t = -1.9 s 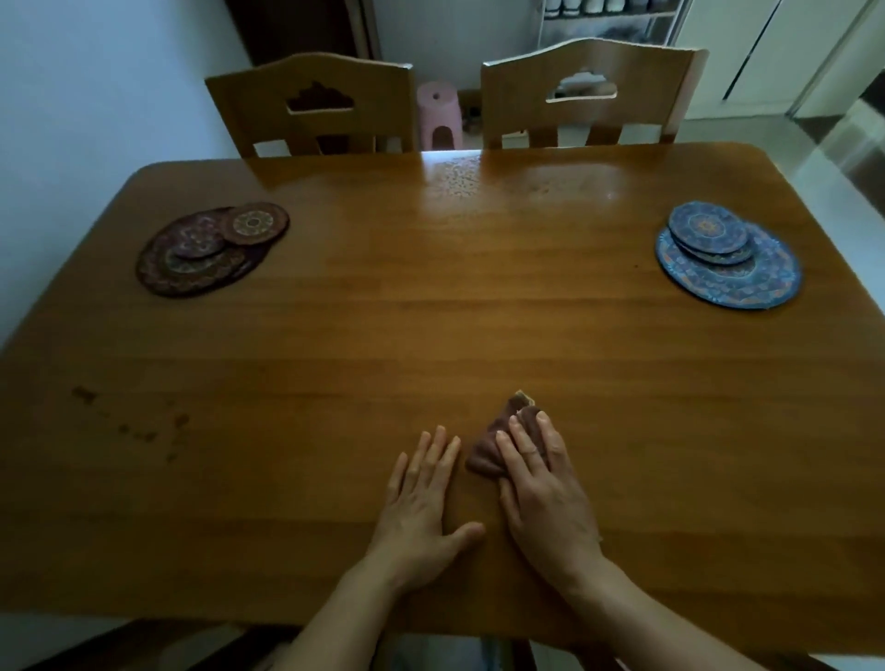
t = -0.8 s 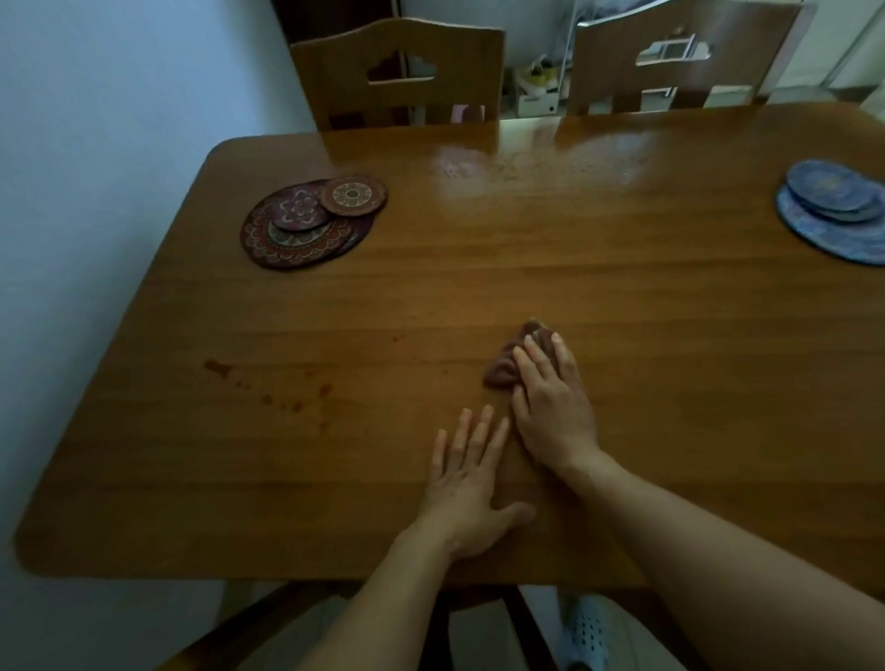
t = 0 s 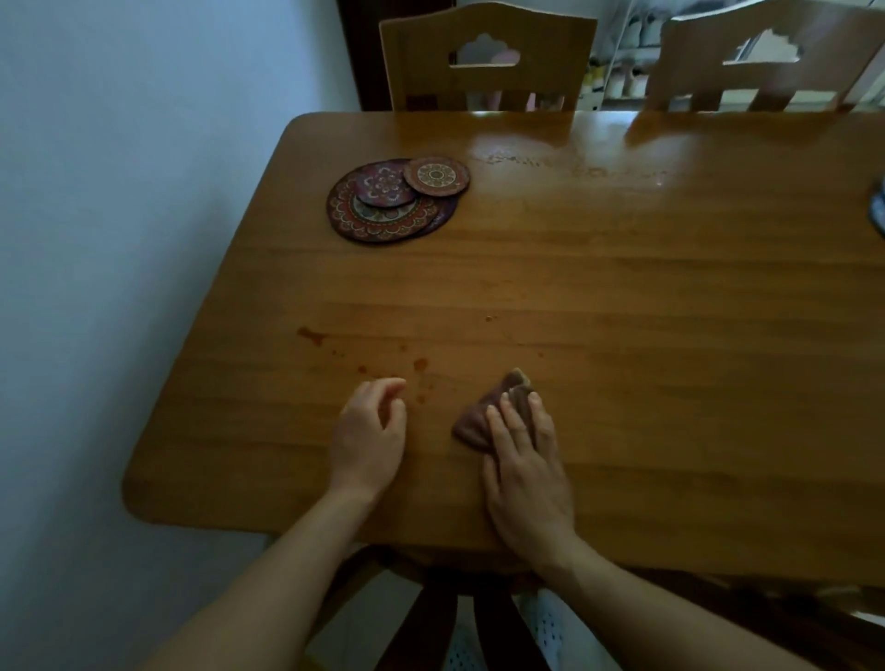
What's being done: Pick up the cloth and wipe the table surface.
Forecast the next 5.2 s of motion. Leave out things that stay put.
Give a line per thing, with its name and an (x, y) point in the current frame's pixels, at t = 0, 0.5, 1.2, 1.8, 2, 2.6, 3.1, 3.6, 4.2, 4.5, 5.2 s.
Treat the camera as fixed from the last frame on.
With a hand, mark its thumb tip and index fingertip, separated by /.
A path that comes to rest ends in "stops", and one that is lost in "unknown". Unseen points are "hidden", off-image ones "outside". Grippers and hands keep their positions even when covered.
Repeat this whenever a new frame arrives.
brown cloth: (496, 414) (597, 352) (520, 295) (414, 409) (464, 387) (430, 351) (470, 287) (439, 328) (387, 365) (316, 289) (394, 348)
left hand: (399, 393)/(403, 376) (363, 415)/(337, 397) (361, 415)/(337, 397) (358, 417)/(334, 397) (361, 415)/(334, 395) (360, 415)/(336, 396) (359, 415)/(336, 394) (359, 413)/(339, 395) (262, 410)/(235, 395) (263, 411)/(237, 397) (243, 432)/(241, 404)
right hand: (484, 451)/(491, 405) (588, 368)/(603, 341) (524, 298)/(521, 285) (430, 423)/(406, 423) (455, 365)/(437, 358) (432, 365)/(429, 345) (466, 298)/(473, 279) (446, 346)/(442, 316) (406, 391)/(394, 359) (317, 299)/(326, 282) (378, 298)/(388, 268)

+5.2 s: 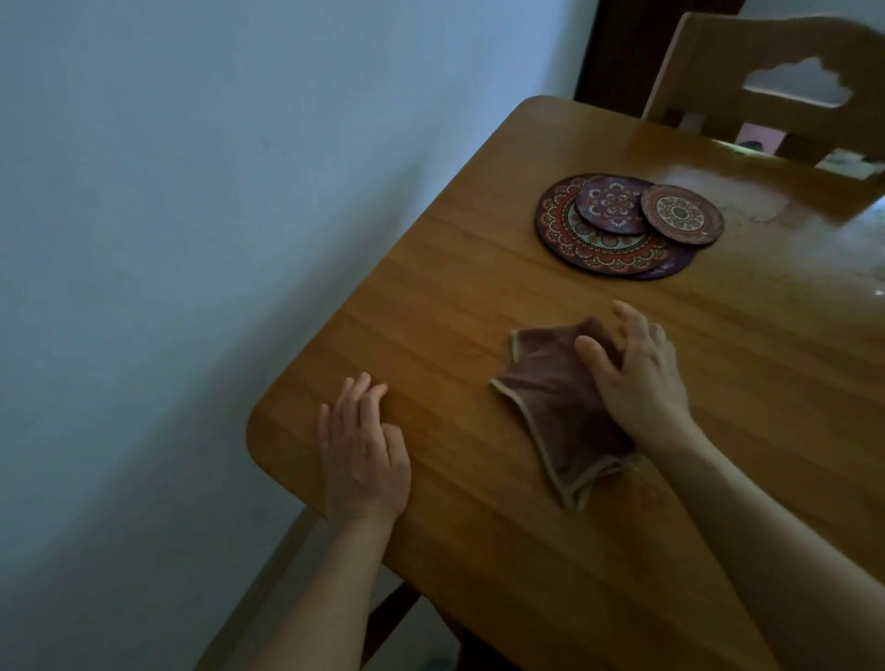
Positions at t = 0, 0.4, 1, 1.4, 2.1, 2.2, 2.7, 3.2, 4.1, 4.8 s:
brown cloth: (567, 404) (445, 425) (451, 363) (558, 460) (370, 465) (382, 434) (443, 248) (628, 353) outside outside
left hand: (380, 422)/(383, 387) (379, 420)/(385, 391) (392, 407)/(384, 381) (404, 412)/(385, 380) (324, 348)/(334, 328) (340, 348)/(346, 325) (385, 357)/(381, 328) (378, 361)/(374, 327) (653, 552)/(640, 457) outside/(785, 558)
right hand: (578, 342)/(599, 310) (412, 434)/(423, 368) (430, 349)/(434, 311) (546, 455)/(545, 404) (320, 421)/(320, 371) (341, 382)/(338, 339) (429, 228)/(439, 205) (622, 335)/(655, 313) outside outside

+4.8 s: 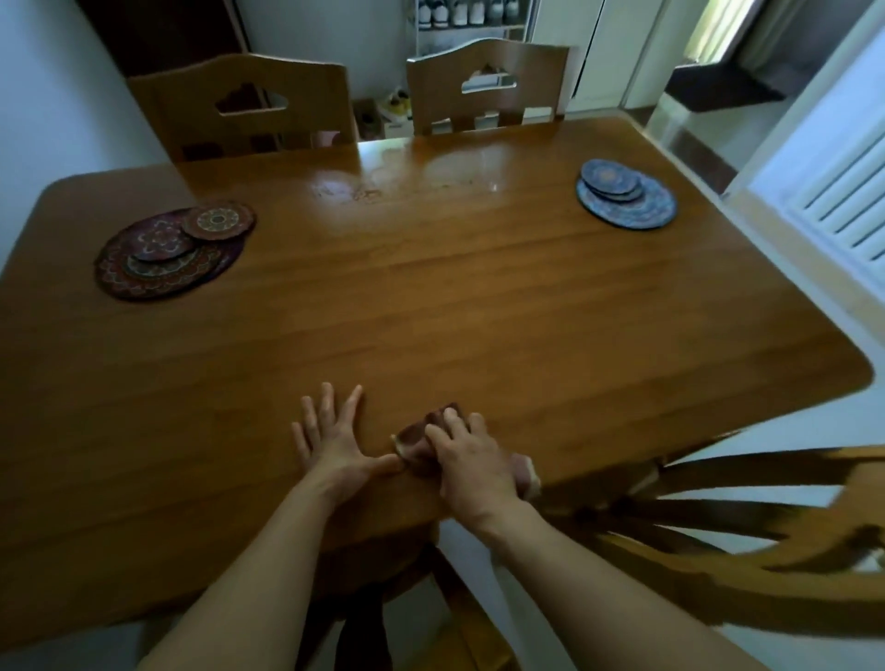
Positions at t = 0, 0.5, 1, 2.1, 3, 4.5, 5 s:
brown cloth: (440, 445) (541, 449) outside outside outside outside outside
left hand: (401, 452)/(356, 382) (340, 362)/(350, 353) (539, 322)/(565, 295) outside outside outside outside
right hand: (442, 458)/(426, 420) (564, 407)/(549, 402) outside outside outside outside outside

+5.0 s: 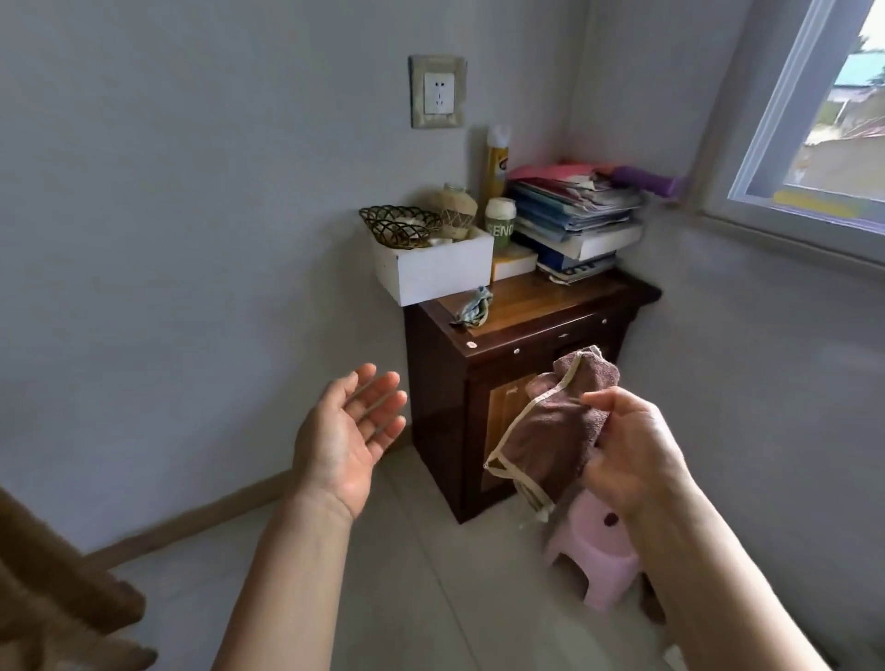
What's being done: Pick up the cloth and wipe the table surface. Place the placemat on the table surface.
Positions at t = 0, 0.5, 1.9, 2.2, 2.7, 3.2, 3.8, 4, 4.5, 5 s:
brown cloth: (553, 429) (507, 312) hidden hidden hidden hidden hidden hidden hidden hidden
left hand: (356, 378)/(376, 369) (423, 291)/(433, 288) outside outside outside outside outside outside outside unknown
right hand: (576, 402)/(547, 380) (512, 299)/(508, 301) (215, 364)/(190, 361) (20, 454)/outside outside outside outside outside outside outside

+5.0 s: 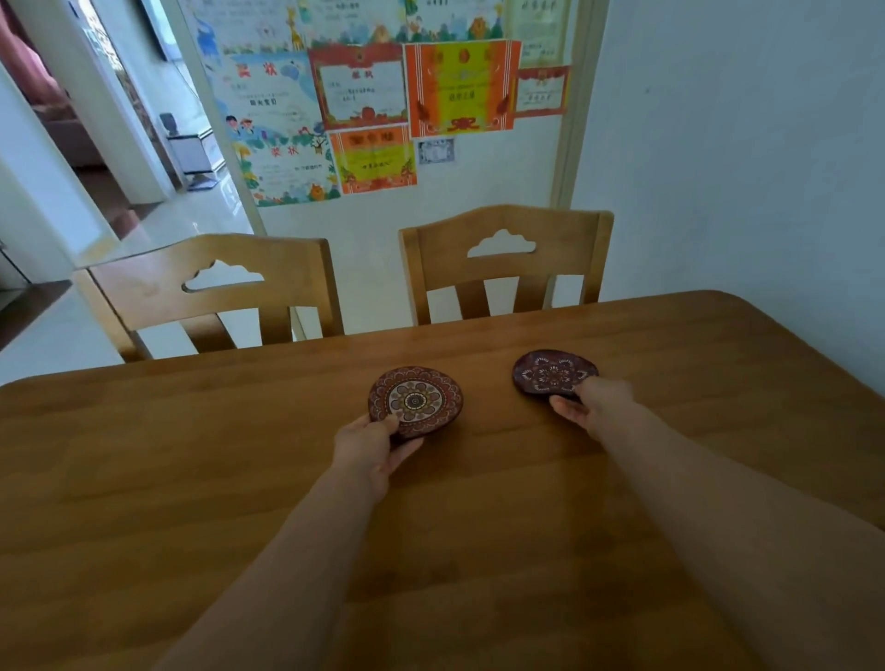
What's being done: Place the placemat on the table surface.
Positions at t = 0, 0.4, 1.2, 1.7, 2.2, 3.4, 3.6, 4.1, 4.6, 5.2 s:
small orange-brown patterned coaster: (415, 401) (373, 404) (207, 416) stops
large red mandala placemat: outside outside outside outside outside (866, 614) (808, 556) (626, 529) (633, 536) (633, 536)
large purple floral placemat: outside outside outside outside outside outside outside (412, 660) (371, 616) (355, 588)
left hand: (399, 422)/(386, 415) (351, 431)/(345, 422) (186, 435)/(175, 438) (322, 502)/(331, 502) (758, 653)/(751, 638) outside/(705, 614) (607, 650)/(567, 588) outside/(320, 621) (312, 649)/(292, 592) (263, 599)/(253, 580)
right hand: (581, 390)/(576, 389) (561, 387)/(566, 380) (397, 409)/(394, 393) (464, 487)/(453, 470) outside outside outside (720, 582)/(707, 563) (473, 583)/(478, 620) (432, 584)/(443, 561)

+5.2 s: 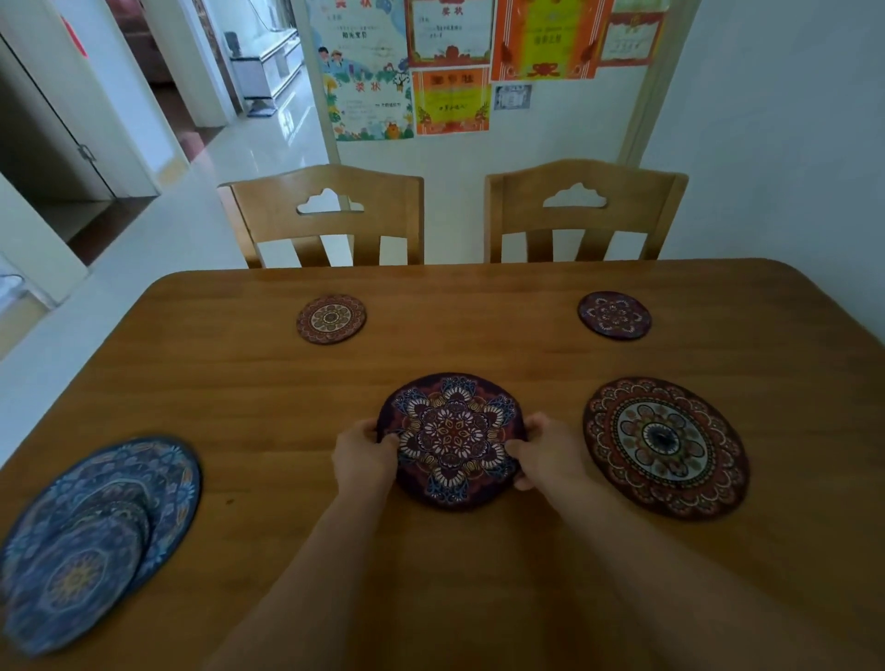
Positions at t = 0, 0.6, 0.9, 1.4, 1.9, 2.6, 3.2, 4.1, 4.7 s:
small blue mandala coaster: (75, 581) (75, 581) (75, 581) (75, 581) (74, 592) outside outside outside outside
small navy and white floral coaster: (111, 501) (111, 501) (111, 501) (111, 501) (87, 521) (132, 652) outside outside outside
left hand: (393, 433)/(381, 423) (394, 460)/(371, 439) (227, 496)/(213, 468) (22, 574)/outside (18, 533)/outside (82, 636)/(93, 631) outside outside (439, 641)/(424, 599)
right hand: (510, 441)/(517, 429) (511, 438)/(509, 431) (371, 478)/(362, 474) (128, 550)/(152, 533) (108, 547)/(122, 542) (228, 620)/(232, 608) (285, 623)/(285, 614) (424, 633)/(419, 627) (694, 652)/(698, 642)

